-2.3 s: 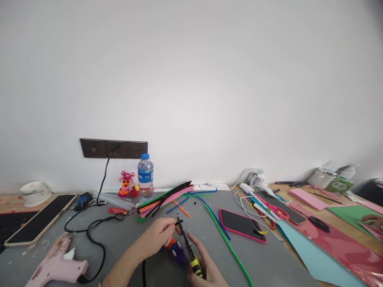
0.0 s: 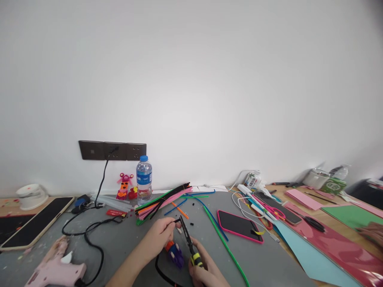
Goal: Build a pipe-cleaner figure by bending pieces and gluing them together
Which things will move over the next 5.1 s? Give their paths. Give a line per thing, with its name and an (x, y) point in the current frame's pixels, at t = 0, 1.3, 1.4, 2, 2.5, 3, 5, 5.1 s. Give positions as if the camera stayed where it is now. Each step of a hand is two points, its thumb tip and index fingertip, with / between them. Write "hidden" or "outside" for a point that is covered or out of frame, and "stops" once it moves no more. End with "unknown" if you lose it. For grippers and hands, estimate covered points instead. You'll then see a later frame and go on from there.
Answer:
yellow and black snips: (195, 256) (193, 260) (193, 258) (206, 251) (218, 242) (209, 234) stops
long black pipe cleaner: (157, 266) (156, 271) (158, 271) (150, 249) (162, 212) (158, 210) (164, 214) (164, 214)
left hand: (179, 221)/(180, 231) (179, 222)/(177, 235) (179, 221)/(178, 235) (164, 205)/(166, 208) (153, 197)/(148, 199) (150, 198)/(146, 188) (160, 207)/(162, 200) (159, 207)/(161, 200)
right hand: (189, 269)/(183, 238) (186, 276)/(181, 236) (187, 277)/(181, 235) (198, 264)/(186, 233) (215, 248)/(219, 224) (205, 236)/(211, 219) (91, 273)/(80, 271) (79, 283)/(72, 274)

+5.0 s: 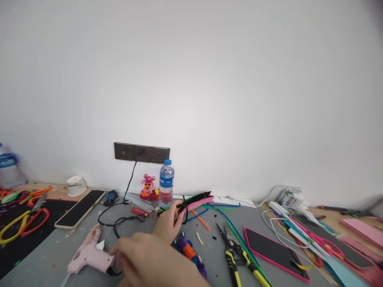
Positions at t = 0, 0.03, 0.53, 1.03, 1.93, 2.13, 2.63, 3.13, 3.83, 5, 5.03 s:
long black pipe cleaner: (186, 221) (185, 220) (183, 223) (184, 220) (186, 215) (185, 213) (189, 212) stops
pink hot glue gun: (90, 253) (90, 253) (85, 247) (191, 212) (227, 263) (220, 265) (209, 263) (210, 262) (209, 262) (211, 259) (211, 259)
right hand: (123, 263)/(114, 259) (113, 269)/(107, 259) (92, 268)/(95, 245) (191, 220)/(183, 230) (224, 269)/(213, 275) (215, 272)/(210, 286) (203, 270)/(200, 283) (203, 271)/(200, 281) (202, 270)/(200, 281) (204, 271)/(198, 260) (205, 270)/(198, 261)

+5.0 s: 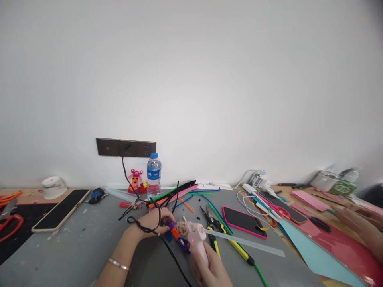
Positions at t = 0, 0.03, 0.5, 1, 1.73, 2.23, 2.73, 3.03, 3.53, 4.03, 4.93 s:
right hand: (190, 244)/(185, 238) (190, 244)/(185, 239) (191, 240)/(192, 253) (189, 242)/(190, 252) (188, 243)/(189, 252) unknown

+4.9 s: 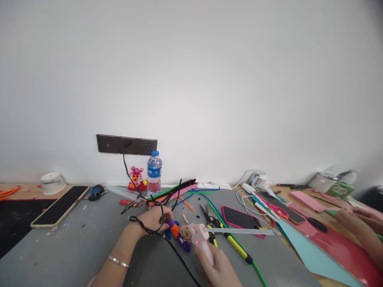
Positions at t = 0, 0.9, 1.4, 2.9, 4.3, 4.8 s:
long black pipe cleaner: (178, 199) (178, 198) (176, 200) (171, 211) stops
pink hot glue gun: (199, 236) (204, 212) (104, 182) (80, 235) stops
tiny black pipe-cleaner piece: (198, 216) (198, 216) (198, 216) (198, 215) (173, 199) (173, 199)
left hand: (165, 227)/(172, 224) (167, 226)/(172, 225) (173, 216)/(173, 214) (161, 197)/(166, 199) (170, 201)/(172, 204) (169, 199)/(171, 202)
right hand: (192, 245)/(191, 254) (206, 217)/(202, 207) (109, 201)/(123, 171) (203, 214)/(200, 213) (177, 200)/(174, 190) (177, 200)/(176, 203)

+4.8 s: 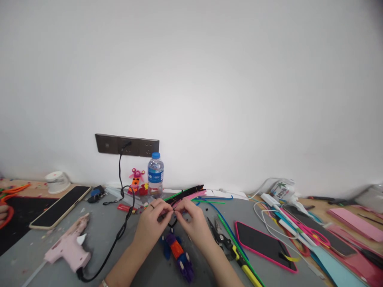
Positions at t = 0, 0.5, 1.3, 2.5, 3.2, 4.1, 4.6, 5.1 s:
long black pipe cleaner: (172, 226) (171, 225) (172, 226) (172, 226) (172, 225) (175, 223) (179, 216) (180, 213)
tiny black pipe-cleaner piece: (174, 210) (174, 210) (172, 207) (173, 208) (170, 207) (174, 213) (182, 227) (178, 236)
left hand: (169, 210)/(171, 213) (169, 210)/(171, 214) (168, 206)/(168, 210) (169, 208)/(170, 211) (165, 207)/(165, 215) (170, 211)/(169, 221) (173, 215)/(174, 220) (173, 229)/(175, 236)
right hand: (178, 211)/(177, 216) (178, 212)/(178, 218) (181, 208)/(177, 208) (178, 210)/(174, 212) (175, 212)/(169, 214) (178, 212)/(177, 216) (185, 225)/(185, 230) (186, 238)/(180, 242)

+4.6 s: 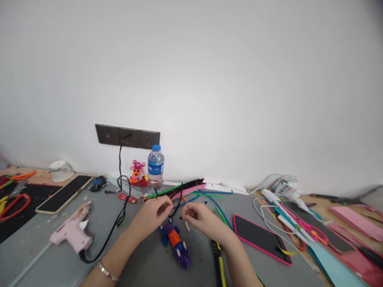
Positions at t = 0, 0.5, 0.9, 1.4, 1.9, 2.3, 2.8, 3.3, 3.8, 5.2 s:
long black pipe cleaner: (177, 207) (179, 204) (179, 204) (179, 205) (179, 205) (179, 205) (179, 204) (178, 206) (177, 208) (171, 217)
tiny black pipe-cleaner piece: (206, 203) (206, 203) (206, 203) (206, 203) (206, 203) (206, 203) (206, 203) (206, 203) (206, 202) (175, 206)
tiny black pipe-cleaner piece: (181, 218) (176, 226) (175, 226) (175, 227) (174, 228) (175, 228) (175, 229) hidden hidden hidden
left hand: (171, 206)/(172, 211) (172, 219)/(173, 226) (171, 221)/(171, 227) (169, 221)/(171, 227) (170, 221)/(170, 227) (169, 223)/(170, 227) (169, 222)/(170, 227) (173, 219)/(171, 223) (171, 208)/(168, 215) (169, 203)/(172, 207)
right hand: (184, 216)/(183, 220) (184, 228)/(178, 231) (182, 230)/(177, 234) (181, 231)/(177, 234) (178, 229)/(179, 229) (178, 228)/(180, 228) (178, 229)/(181, 229) (209, 197)/(206, 201) (208, 203)/(207, 205) (175, 205)/(177, 207)

